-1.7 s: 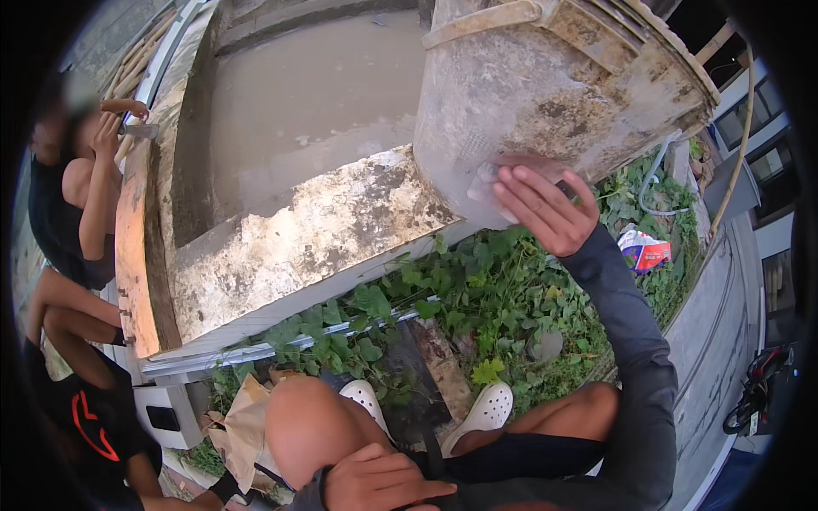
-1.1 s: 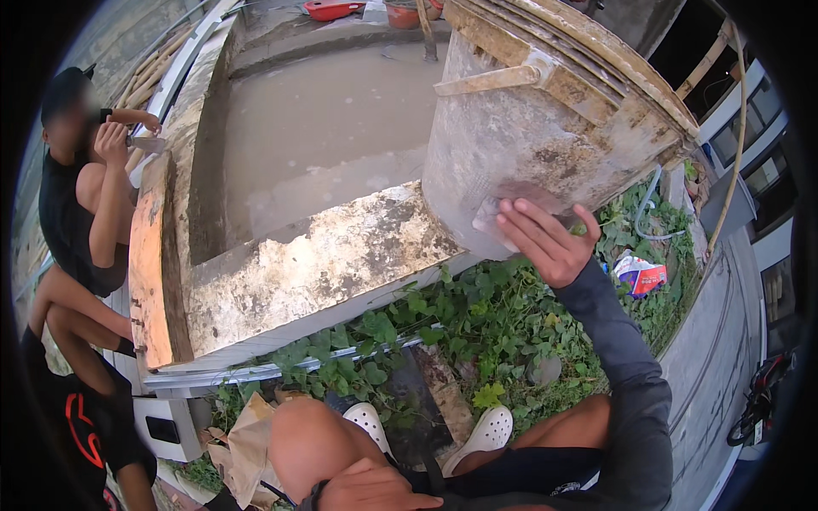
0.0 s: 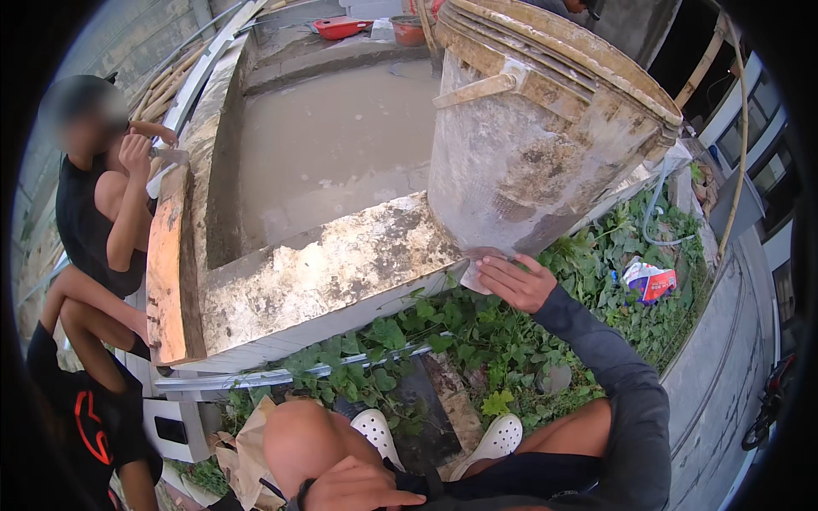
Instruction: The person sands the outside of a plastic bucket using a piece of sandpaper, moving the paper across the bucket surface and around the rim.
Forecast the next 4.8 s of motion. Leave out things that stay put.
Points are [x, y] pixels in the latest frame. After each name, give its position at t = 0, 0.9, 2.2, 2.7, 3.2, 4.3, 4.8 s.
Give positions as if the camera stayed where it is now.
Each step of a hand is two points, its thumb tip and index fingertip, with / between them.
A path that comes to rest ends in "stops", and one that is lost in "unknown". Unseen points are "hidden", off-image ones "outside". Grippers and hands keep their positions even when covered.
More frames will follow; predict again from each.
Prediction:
piece of sandpaper: [489, 270] [508, 254] hidden hidden [479, 291] [502, 248] [502, 247]
left hand: outside/[421, 501] outside/[420, 500] [417, 374]/[407, 365] [386, 401]/[381, 390] [409, 403]/[401, 389] stops
right hand: [499, 275]/[486, 268] [519, 265]/[506, 258] [469, 346]/[466, 343] [475, 341]/[463, 340] [488, 316]/[463, 309] [505, 274]/[484, 257] [503, 276]/[483, 266]

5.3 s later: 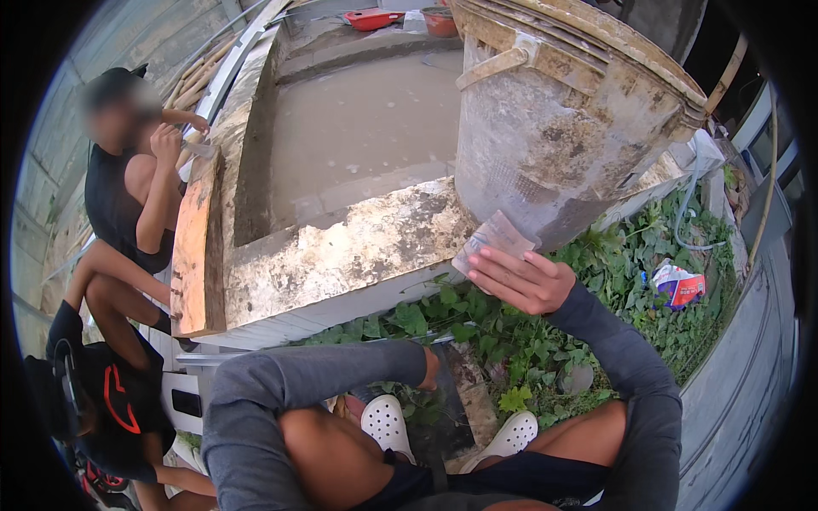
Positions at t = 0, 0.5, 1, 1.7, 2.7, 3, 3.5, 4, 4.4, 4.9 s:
piece of sandpaper: [493, 249] [539, 208] [568, 202] [554, 210] [496, 261] [483, 283] [481, 294] [483, 298] [475, 269] [578, 156]
left hand: [433, 389]/[419, 378] [438, 388]/[422, 376] [440, 390]/[426, 380] [438, 391]/[423, 377] [448, 372]/[450, 361] [462, 368]/[481, 352] [477, 301]/[471, 285] [464, 292]/[472, 293] [423, 253]/[438, 276] outside
right hand: [499, 278]/[475, 266] [539, 219]/[514, 203] [561, 221]/[542, 203] [554, 224]/[536, 209] [505, 280]/[494, 271] [491, 270]/[487, 266] [489, 275]/[485, 274] [487, 280]/[481, 276] [493, 285]/[475, 270] [580, 187]/[561, 158]

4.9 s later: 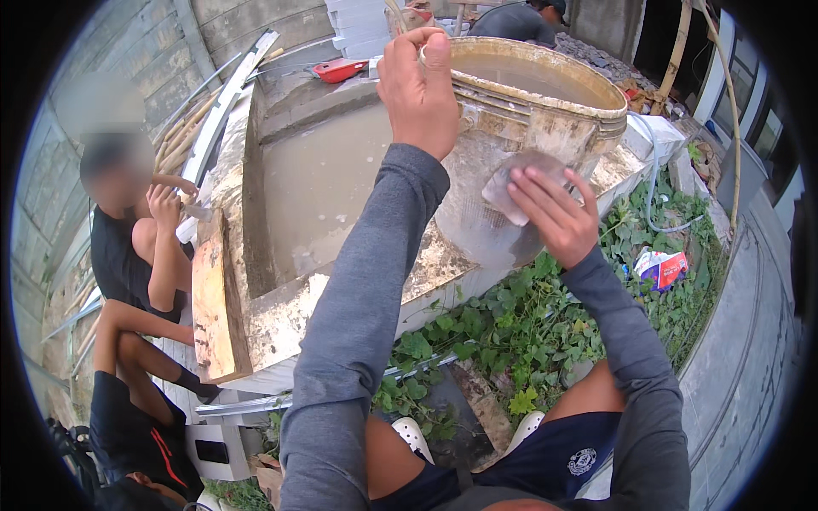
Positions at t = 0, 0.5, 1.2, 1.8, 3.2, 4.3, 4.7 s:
piece of sandpaper: [524, 184] [487, 232] [480, 265] [497, 271] [479, 257] [462, 296] [462, 297]
left hand: [438, 44]/[436, 43] [470, 88]/[463, 51] [462, 88]/[453, 51] [472, 87]/[459, 48] [472, 87]/[455, 46] [454, 97]/[433, 46] [479, 93]/[461, 47]
right hand: [530, 207]/[511, 189] [505, 235]/[486, 224] [499, 268]/[475, 257] [512, 276]/[490, 267] [495, 274]/[471, 261] [474, 315]/[454, 307] [473, 314]/[456, 306]

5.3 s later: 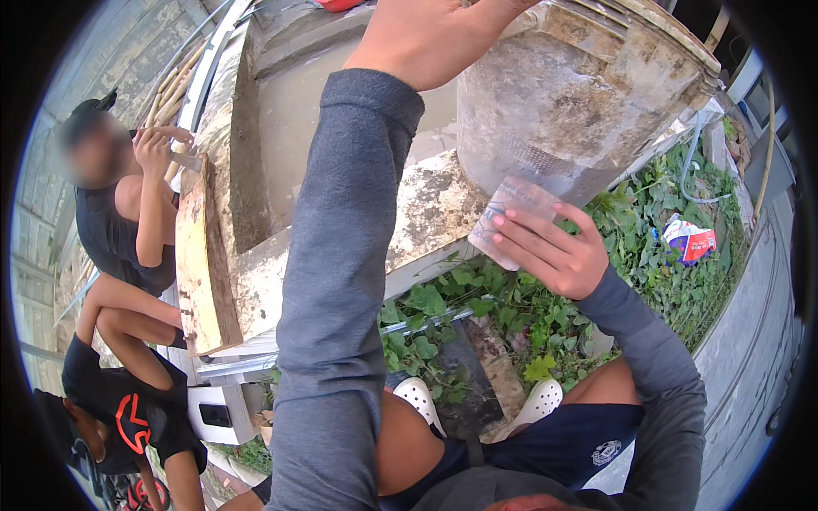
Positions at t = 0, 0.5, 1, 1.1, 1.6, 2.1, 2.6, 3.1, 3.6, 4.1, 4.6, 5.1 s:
piece of sandpaper: [514, 221] [556, 187] [505, 207] [520, 170] [510, 197] [519, 187] [521, 210] [519, 197] [519, 243] [535, 219] [609, 161] [597, 169]
left hand: outside outside outside outside outside outside outside outside [535, 4]/outside [536, 88]/outside [523, 82]/outside [521, 73]/outside
right hand: [526, 249]/[504, 232] [552, 213]/[531, 201] [519, 215]/[499, 205] [522, 198]/[498, 186] [525, 211]/[499, 197] [529, 205]/[509, 194] [532, 218]/[514, 208] [536, 206]/[516, 193] [524, 268]/[503, 256] [545, 254]/[523, 239] [606, 206]/[593, 184] [589, 193]/[577, 176]

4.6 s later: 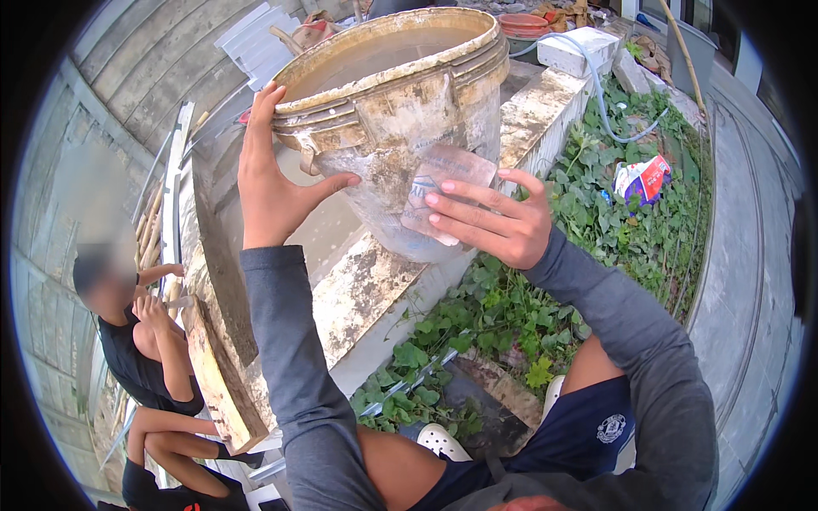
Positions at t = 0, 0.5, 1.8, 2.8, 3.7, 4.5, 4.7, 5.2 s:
piece of sandpaper: [447, 193] [459, 197] [414, 155] [382, 161] [394, 237] [393, 201] [415, 249] [423, 233]
left hand: [355, 176]/[284, 84] [350, 170]/[289, 83] [334, 140]/[280, 85] [277, 138]/[283, 85] [274, 146]/[285, 99] [321, 118]/[294, 78] [291, 125]/[287, 81] [301, 114]/[297, 75]
right hand: [466, 227]/[439, 220] [463, 220]/[443, 213] [424, 185]/[403, 185] [385, 194]/[376, 196] [392, 221]/[385, 224] [407, 221]/[399, 221] [423, 244]/[417, 246] [439, 237]/[424, 237]

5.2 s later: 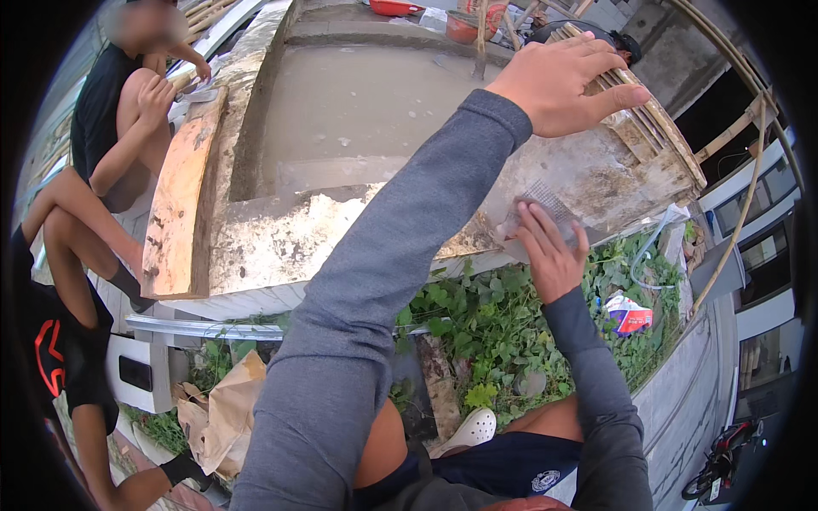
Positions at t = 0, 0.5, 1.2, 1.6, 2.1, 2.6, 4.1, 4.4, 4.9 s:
piece of sandpaper: [528, 224] [562, 178] hidden hidden [520, 229] [517, 225] [574, 190] [552, 214] [587, 187]
left hand: [641, 104]/[617, 60] [655, 116]/[617, 59] [649, 123]/[617, 61] [654, 123]/[623, 61] [654, 127]/[625, 65] [650, 118]/[622, 65] [620, 88]/[615, 59] [627, 84]/[618, 54] [639, 84]/[607, 54]
right hand: [536, 237]/[526, 227] [550, 199]/[538, 196] [514, 210]/[506, 201] [507, 228]/[499, 222] [509, 226]/[500, 217] [523, 217]/[511, 213] [578, 206]/[575, 204] [563, 231]/[560, 227] [580, 203]/[581, 196]

